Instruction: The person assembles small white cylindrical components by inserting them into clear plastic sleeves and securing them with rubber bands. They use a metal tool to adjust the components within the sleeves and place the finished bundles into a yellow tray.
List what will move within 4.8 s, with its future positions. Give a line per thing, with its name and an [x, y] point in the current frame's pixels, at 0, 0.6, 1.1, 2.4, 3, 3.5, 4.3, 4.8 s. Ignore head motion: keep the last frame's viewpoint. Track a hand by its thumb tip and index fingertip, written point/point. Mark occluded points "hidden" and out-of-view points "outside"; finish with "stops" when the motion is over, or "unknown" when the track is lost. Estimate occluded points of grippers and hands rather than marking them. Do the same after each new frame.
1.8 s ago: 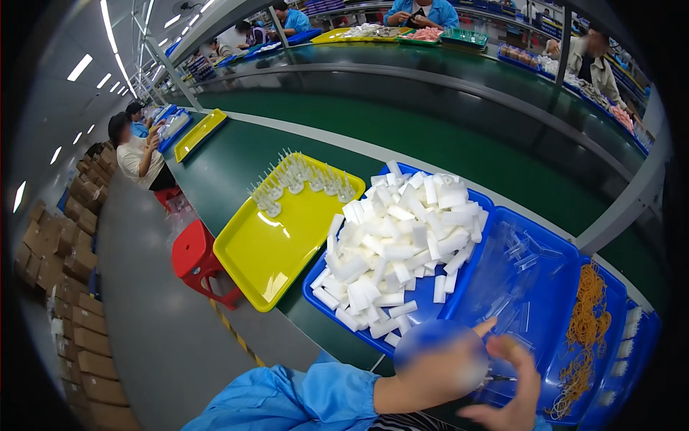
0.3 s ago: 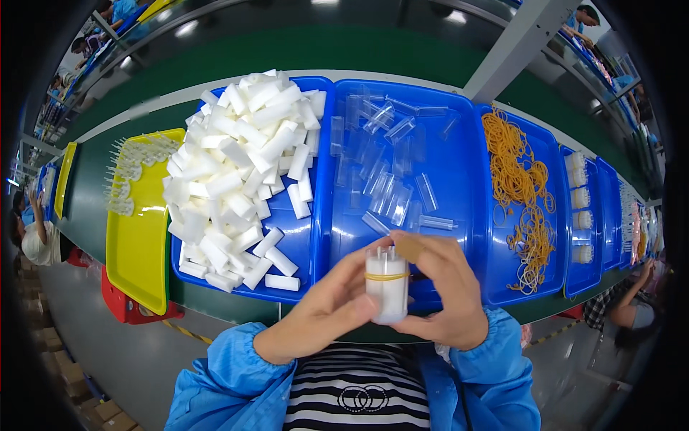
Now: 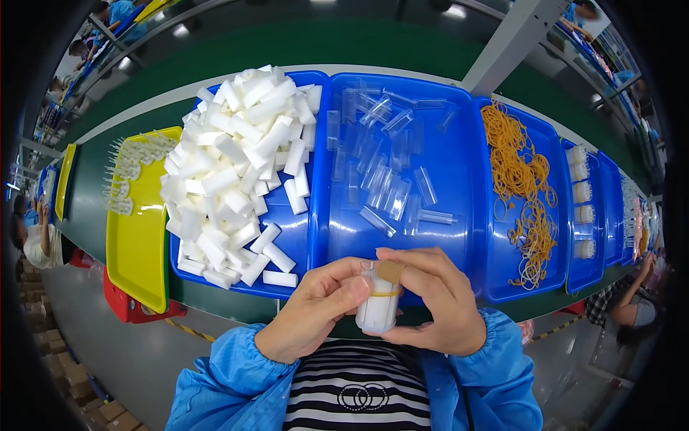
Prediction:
rubber-banded bundle of sleeved white pieces: [379, 298] [382, 282] [372, 279] [382, 288] [370, 281] [360, 285] [360, 294] [357, 295]
metal tweezers: hidden hidden hidden hidden [406, 276] [443, 234] [442, 260] [447, 247]
left hand: [362, 278]/[385, 264] [368, 313]/[359, 252] [362, 308]/[349, 267] [375, 315]/[373, 256] [360, 301]/[360, 249] [374, 312]/[368, 247] [380, 315]/[375, 264] [378, 318]/[374, 265]
right hand: [382, 323]/[386, 264] [409, 299]/[411, 253] [394, 292]/[395, 249] [386, 322]/[396, 244] [416, 278]/[412, 252] [438, 245]/[442, 229] [422, 271]/[433, 249] [419, 268]/[426, 239]

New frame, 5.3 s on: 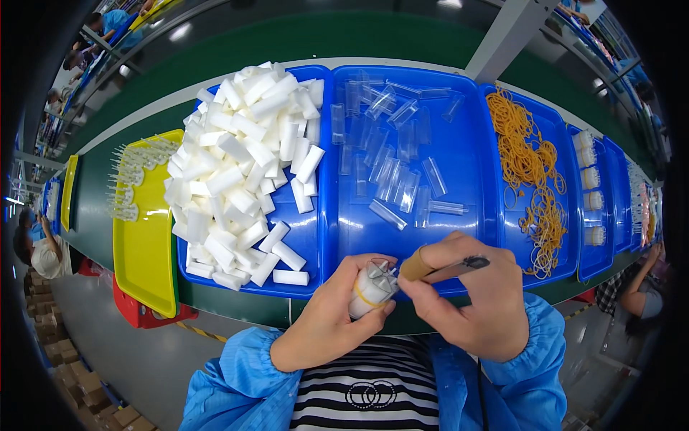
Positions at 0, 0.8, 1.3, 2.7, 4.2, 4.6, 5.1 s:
rubber-banded bundle of sleeved white pieces: [371, 290] [374, 285] [374, 289] [365, 284] [620, 260] [593, 253] [593, 253]
metal tweezers: [444, 273] [474, 246] [460, 277] hidden [438, 252] [438, 252] hidden
left hand: [391, 309]/[386, 263] [392, 308]/[380, 238] [398, 308]/[387, 263] [392, 309]/[383, 251] [369, 291]/[341, 233] [234, 278]/[228, 263] [139, 207]/[135, 201]
right hand: [411, 282]/[417, 255] [447, 260]/[462, 233] [415, 292]/[425, 269] [448, 252]/[449, 230] [611, 258]/[625, 262] [602, 255]/[613, 247] [326, 182]/[292, 162]

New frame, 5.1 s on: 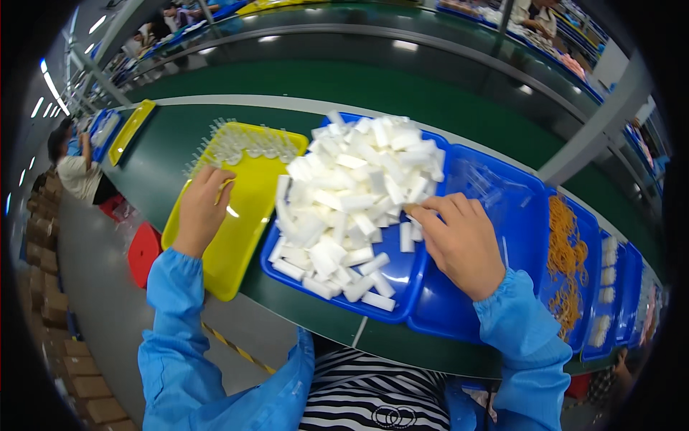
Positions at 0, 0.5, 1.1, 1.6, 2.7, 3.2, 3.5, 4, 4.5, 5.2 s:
white pronged plastic holder: hidden hidden [220, 223] [458, 317] [376, 283] [398, 285] [412, 285] [389, 278] [403, 292] [392, 284]
white foam piece: hidden hidden hidden [476, 281] [373, 291] [406, 303] [396, 298] [380, 288] [407, 307] hidden
white foam piece: hidden hidden hidden [403, 243] hidden [418, 264] [408, 303] [374, 287] hidden hidden
white foam piece: hidden hidden hidden [404, 231] [404, 231] [404, 231] [404, 231] [407, 252] [410, 275] [380, 297]
left hand: [230, 186]/[229, 178] [216, 188]/[216, 176] [222, 229]/[222, 215] [407, 349]/[428, 343] [358, 315]/[360, 308] [377, 328]/[395, 321] [384, 321]/[388, 307] [363, 312]/[371, 306] [374, 332]/[397, 326] [362, 319]/[356, 307]
right hand: [433, 233]/[418, 209] [414, 253]/[402, 239] [398, 249]/[393, 231] [474, 273]/[468, 254] [394, 269]/[385, 250] [419, 262]/[420, 244] [408, 312]/[411, 283] [398, 246]/[390, 229] [416, 269]/[414, 254] [395, 296]/[391, 276]

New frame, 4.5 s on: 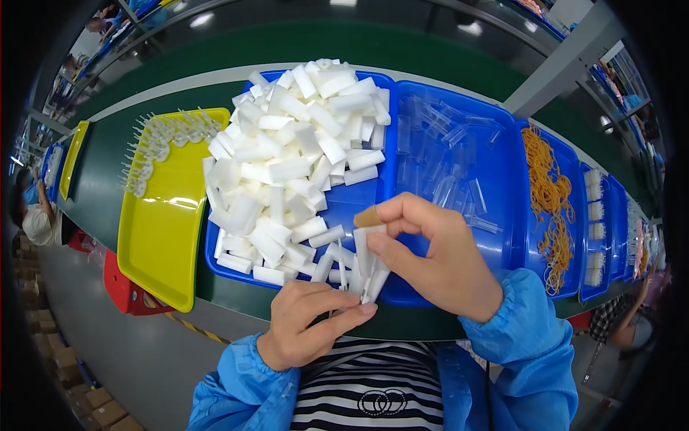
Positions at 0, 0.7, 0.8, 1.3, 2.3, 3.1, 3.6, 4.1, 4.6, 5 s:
white pronged plastic holder: [356, 280] [338, 284] [291, 267] [305, 262] [292, 257] [290, 255] [369, 277] [368, 273] [395, 285] [427, 278]
white foam piece: [369, 246] [337, 281] [296, 259] [317, 259] hidden hidden hidden hidden hidden hidden
white foam piece: [326, 236] [326, 236] [326, 236] [333, 223] [299, 249] hidden hidden hidden hidden hidden
white foam piece: hidden hidden hidden hidden hidden hidden [379, 245] [377, 260] [404, 285] hidden
left hand: [346, 315]/[369, 307] [329, 302]/[316, 294] [298, 290]/[280, 286] [310, 292]/[313, 286] [288, 285]/[268, 278] [294, 291]/[291, 288] [349, 321]/[375, 307] [349, 310]/[372, 300] [384, 315]/[373, 283] [412, 301]/[413, 274]
right hand: [376, 238]/[370, 219] [356, 275]/[345, 253] [355, 242]/[340, 222] [351, 230]/[343, 215] [341, 241]/[339, 207] [355, 229]/[349, 201] [383, 237]/[386, 216] [380, 259]/[383, 236] [407, 292]/[409, 257] [453, 282]/[460, 259]

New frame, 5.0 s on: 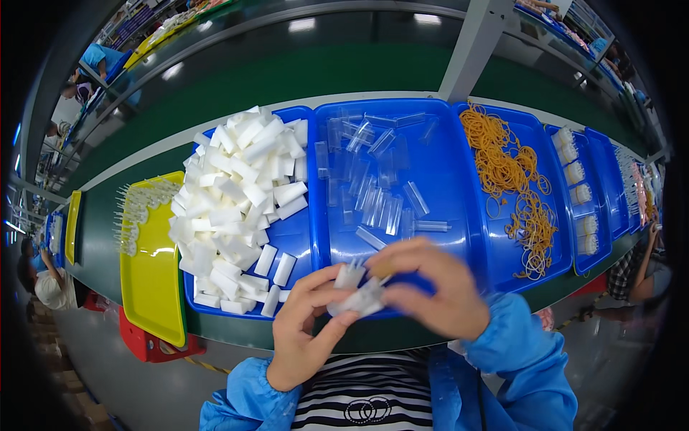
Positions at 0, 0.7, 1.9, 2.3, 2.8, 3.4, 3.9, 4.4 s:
white pronged plastic holder: [358, 293] [350, 263] [384, 283] [381, 284] [388, 281] [394, 285] [392, 287] [384, 286]
clear plastic sleeve: [432, 226] hidden [434, 261] [425, 279] [419, 279] [412, 288] [404, 293] [399, 293]
clear plastic sleeve: [417, 198] [417, 198] [417, 198] [417, 198] [417, 198] [417, 198] [417, 198] [430, 206]
left hand: [354, 316]/[347, 290] [344, 272]/[344, 253] [377, 297]/[377, 274] [386, 297]/[386, 280] [389, 300]/[390, 271] [383, 319]/[366, 291] [376, 311]/[379, 282] [378, 308]/[376, 277]
right hand: [383, 293]/[384, 270] [415, 229]/[423, 206] [408, 269]/[429, 246] [402, 282]/[427, 264] [396, 284]/[418, 262] [389, 309]/[414, 263] [441, 244]/[442, 217] [435, 211]/[437, 198]

